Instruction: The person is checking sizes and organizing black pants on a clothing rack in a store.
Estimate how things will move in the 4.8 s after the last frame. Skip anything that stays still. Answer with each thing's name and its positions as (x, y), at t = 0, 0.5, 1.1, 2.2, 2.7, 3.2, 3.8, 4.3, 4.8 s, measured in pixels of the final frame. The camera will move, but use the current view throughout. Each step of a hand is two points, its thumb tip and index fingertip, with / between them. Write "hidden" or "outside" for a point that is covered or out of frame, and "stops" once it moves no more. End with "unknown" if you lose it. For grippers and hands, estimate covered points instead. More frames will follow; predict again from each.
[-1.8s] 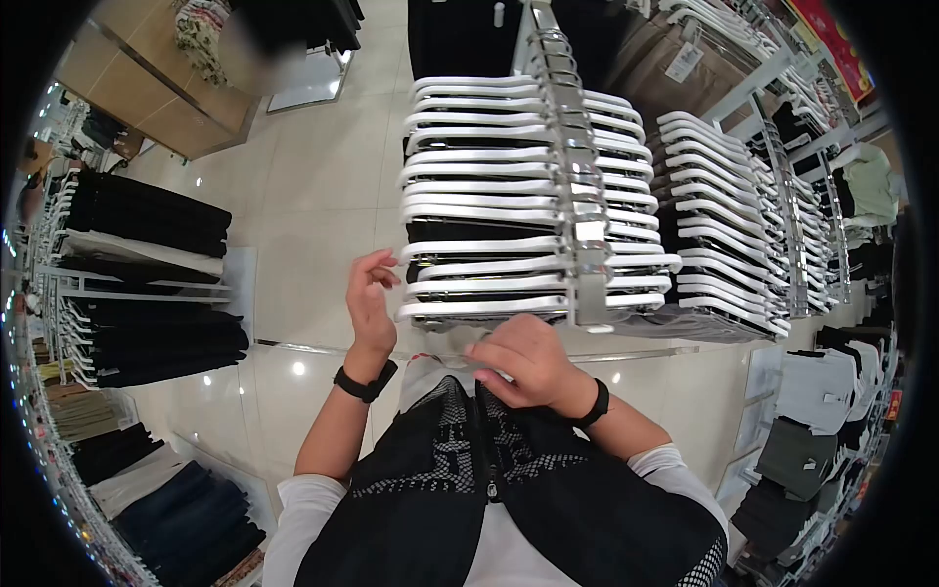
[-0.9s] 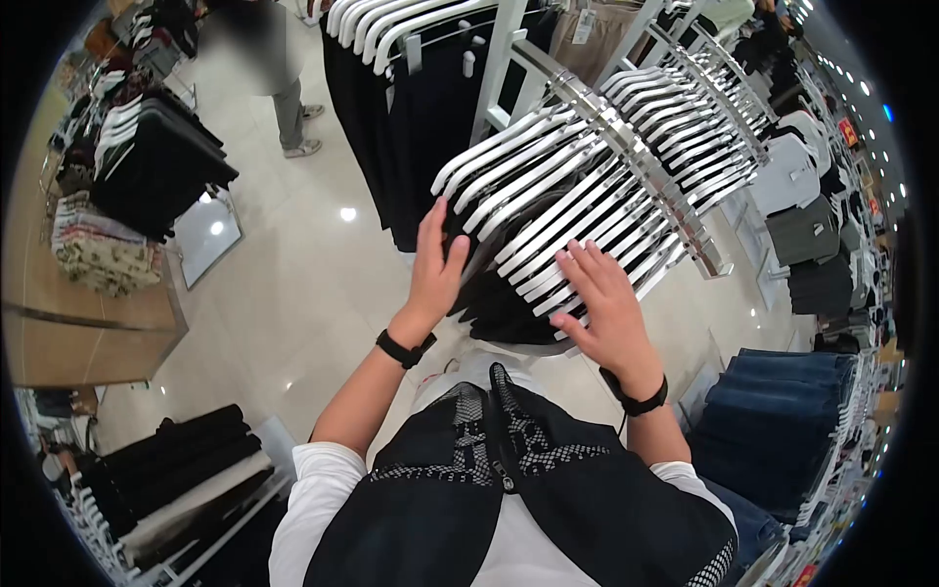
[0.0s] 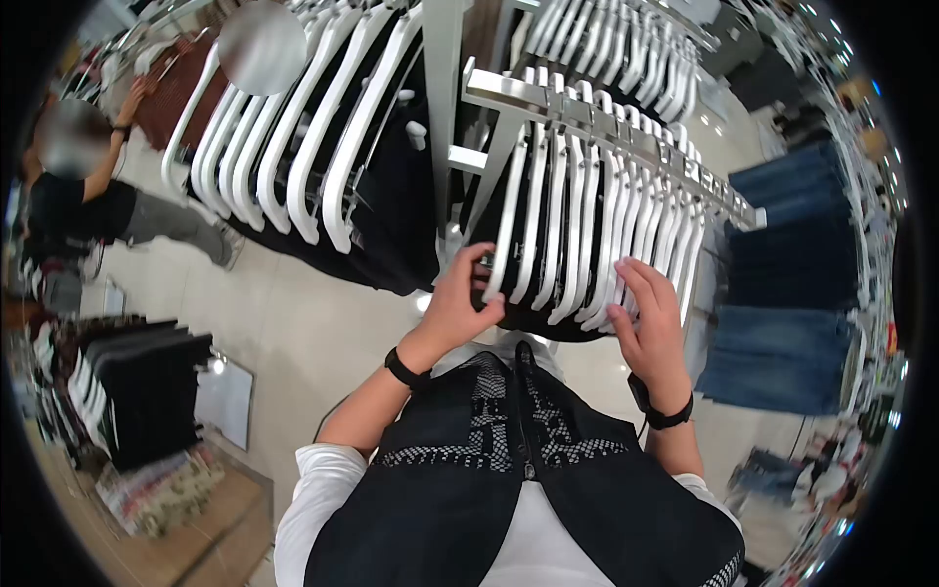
left hand: (500, 298)/(488, 242) (503, 296)/(484, 221) (549, 325)/(514, 252) (574, 308)/(539, 262) (578, 310)/(563, 269) (618, 333)/(607, 280) (423, 342)/(426, 323) (322, 315)/(317, 295) (225, 207)/(227, 196)
right hand: (613, 309)/(622, 270) (561, 309)/(558, 262) (580, 333)/(588, 286) (618, 344)/(619, 311) (632, 346)/(635, 315) (643, 346)/(645, 323) (600, 335)/(619, 309) (415, 328)/(413, 290) (377, 264)/(383, 215)

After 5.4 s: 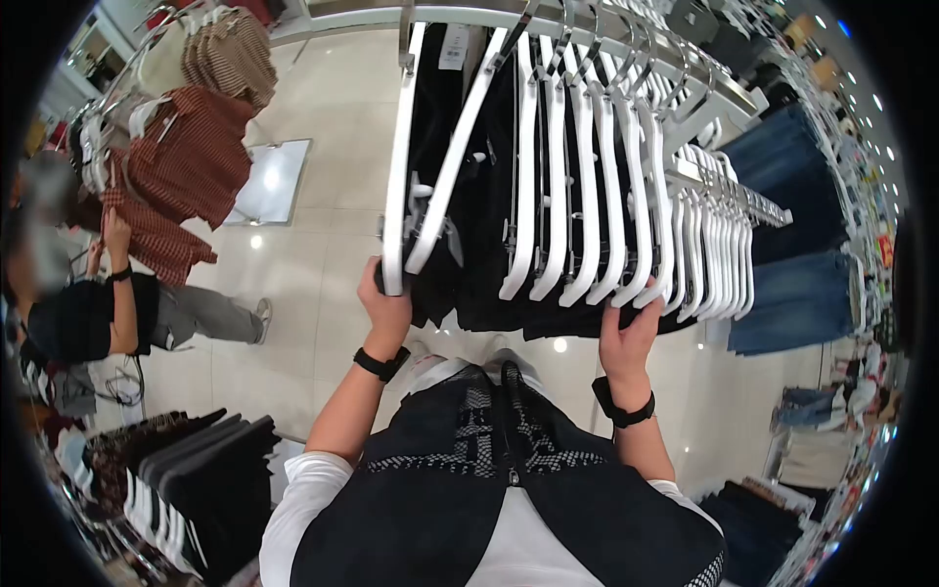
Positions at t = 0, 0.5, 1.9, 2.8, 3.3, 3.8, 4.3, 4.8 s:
navy pants with gold bow on white hanger: (660, 227) (660, 227) (660, 227) (660, 227) (660, 227) (660, 227) (644, 271) (640, 269)
black pants on white clip hanger: (403, 198) (409, 209) (376, 204) (372, 200) (377, 197) (365, 199) (378, 186) (378, 186)
black pants on white clip hanger: (455, 176) (452, 208) (412, 192) stops
black pants on white clip hanger: (521, 205) (521, 205) (505, 200) (443, 200) stops
black pants on white clip hanger: (555, 210) (555, 210) (555, 210) (555, 210) (522, 171) (470, 191) (480, 205) (480, 205)
left hand: (402, 270)/(391, 257) (434, 308)/(428, 290) (399, 301)/(394, 268) (386, 302)/(393, 275) (390, 301)/(397, 272) (386, 300)/(390, 273) (390, 350)/(388, 331) (403, 348)/(405, 335)
right hand: (615, 300)/(643, 273) (442, 313)/(483, 267) (498, 265)/(542, 193) (524, 264)/(583, 213) (505, 245)/(531, 258) (443, 260)/(478, 243) (660, 247)/(677, 237) (665, 190)/(712, 185)

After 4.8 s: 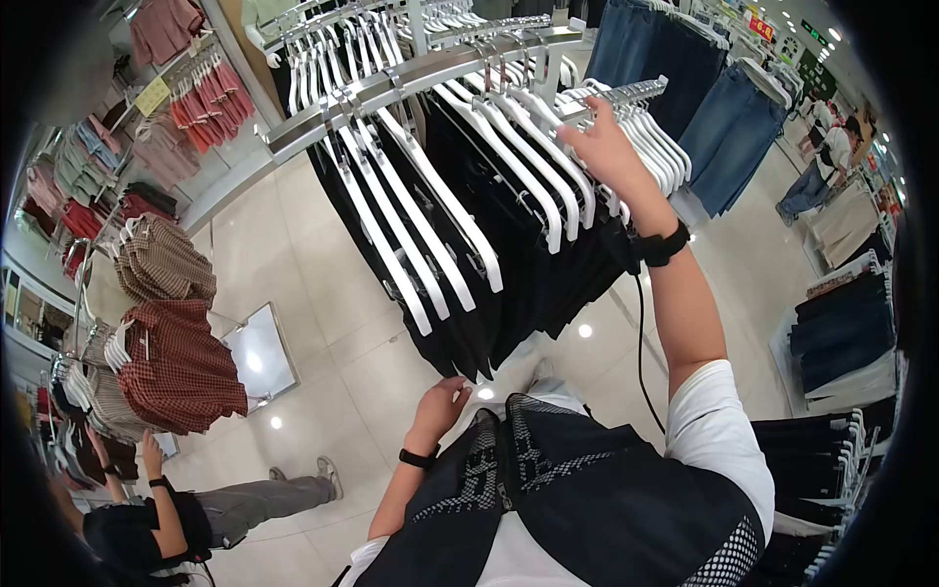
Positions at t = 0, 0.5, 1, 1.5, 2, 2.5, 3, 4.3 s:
navy pants with gold bow on white hanger: (590, 198) (602, 213) (599, 206) (658, 270) (642, 304) (602, 354) (599, 325) (631, 323)
left hand: (469, 391)/(463, 381) (496, 389)/(493, 378) (535, 355)/(532, 343) (617, 297)/(592, 245) (627, 328)/(619, 314) (577, 346)/(571, 336) (583, 349)/(578, 340) (575, 390)/(577, 378)
right hand: (562, 129)/(589, 102) (655, 163)/(668, 120) (677, 179)/(683, 137) (750, 271)/(752, 227) (750, 276)/(744, 239) (690, 316)/(680, 301) (682, 261)/(684, 250) (740, 284)/(745, 280)

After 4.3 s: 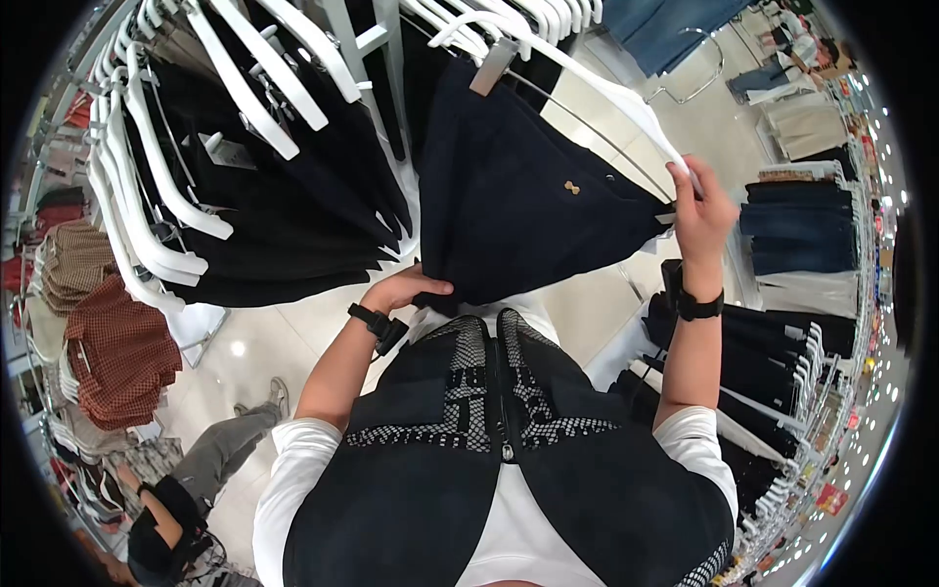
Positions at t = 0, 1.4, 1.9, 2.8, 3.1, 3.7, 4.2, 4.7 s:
navy pants with gold bow on white hanger: (514, 205) (513, 184) (519, 167) (492, 162) (495, 166) (521, 163) (529, 133) (542, 129)
left hand: (450, 293)/(458, 273) (500, 254)/(475, 233) (493, 259)/(484, 246) (427, 271)/(430, 257) (422, 273)/(426, 268) (441, 266)/(443, 256) (458, 247)/(459, 244) (461, 280)/(444, 278)
right hand: (673, 167)/(682, 161) (621, 104)/(626, 95) (641, 89)/(649, 81) (661, 115)/(670, 109) (670, 140)/(681, 137) (685, 139)/(695, 134) (678, 86)/(685, 81) (665, 78)/(672, 57)

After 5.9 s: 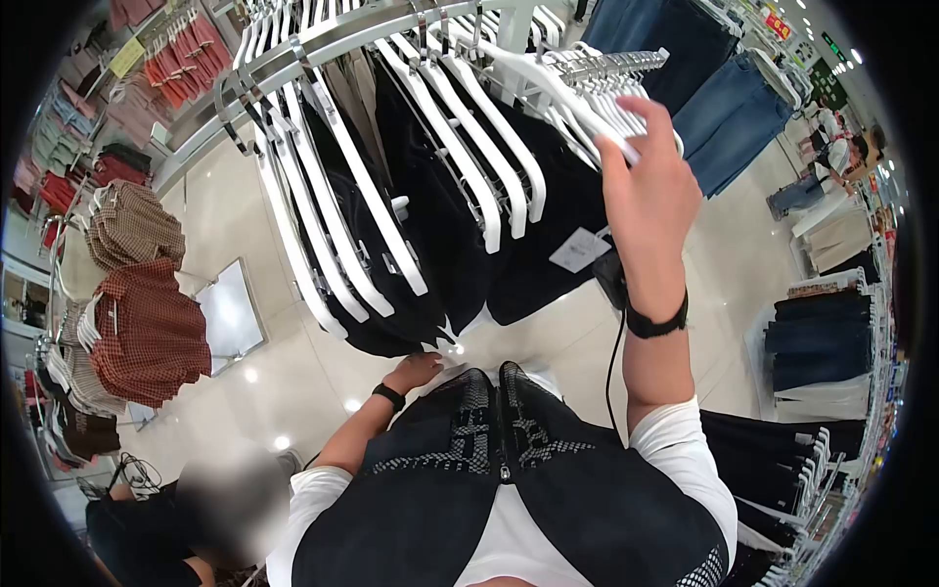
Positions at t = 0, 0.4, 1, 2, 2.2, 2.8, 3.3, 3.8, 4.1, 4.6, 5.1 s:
navy pants with gold bow on white hanger: (550, 198) (539, 187) (549, 226) stops
dark pants with small metal bar on white hanger: (514, 169) (514, 169) (511, 185) (561, 266) (611, 281) (629, 315) (596, 335) (556, 370) (516, 410) (504, 389) (543, 379)
left hand: (441, 368)/(439, 359) (432, 364)/(431, 355) (438, 369)/(437, 361) (488, 342)/(491, 331) (525, 323)/(513, 287) (566, 311)/(559, 306) (544, 344)/(536, 337) (503, 386)/(493, 366) (471, 371)/(476, 356) (482, 384)/(486, 364) (498, 423)/(505, 402)
right hand: (607, 139)/(624, 108) (550, 106)/(563, 80) (498, 143)/(514, 115) (676, 276)/(695, 248) (716, 297)/(737, 274) (705, 287)/(708, 272) (660, 292)/(672, 267) (660, 343)/(689, 315) (636, 395)/(662, 363) (627, 356)/(645, 325) (662, 373)/(692, 352)

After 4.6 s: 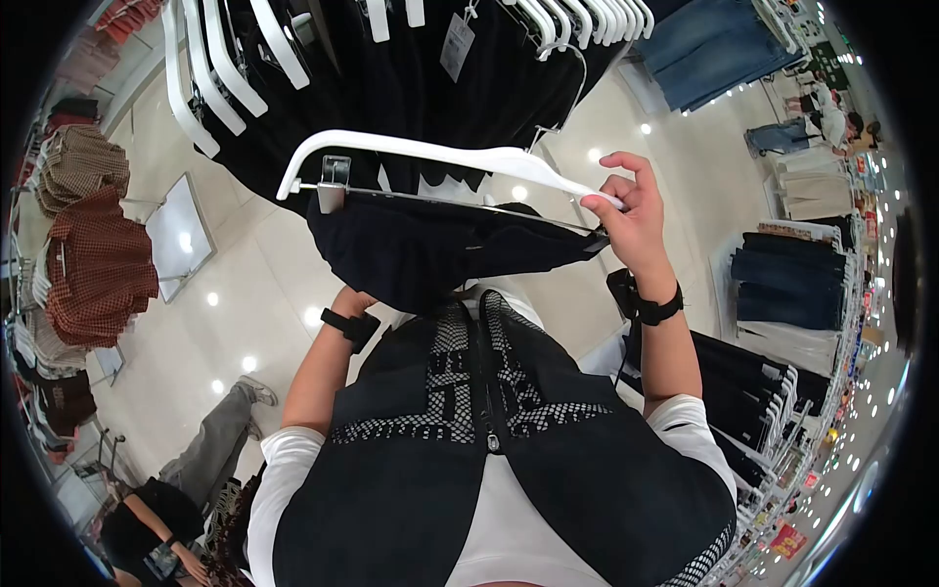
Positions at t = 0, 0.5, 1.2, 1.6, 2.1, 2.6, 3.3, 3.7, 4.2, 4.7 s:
dark pants with small metal bar on white hanger: (433, 247) (479, 234) (567, 282) (562, 262) (521, 201) (494, 205) (524, 209) (550, 204) (584, 195) (588, 189)
left hand: (414, 249)/(419, 228) (434, 298)/(443, 274) (528, 245)/(517, 231) (492, 232)/(499, 218) (500, 281)/(494, 269) (451, 283)/(435, 258) (453, 263)/(453, 240) (413, 206)/(459, 222) (457, 235)/(496, 242) (442, 270)/(463, 251)
right hand: (581, 198)/(603, 162) (627, 218)/(666, 192) (748, 242)/(765, 212) (695, 224)/(711, 192) (639, 140)/(663, 124) (638, 173)/(663, 159) (667, 230)/(696, 221) (689, 201)/(715, 189) (684, 170)/(703, 154) (683, 159)/(703, 141)

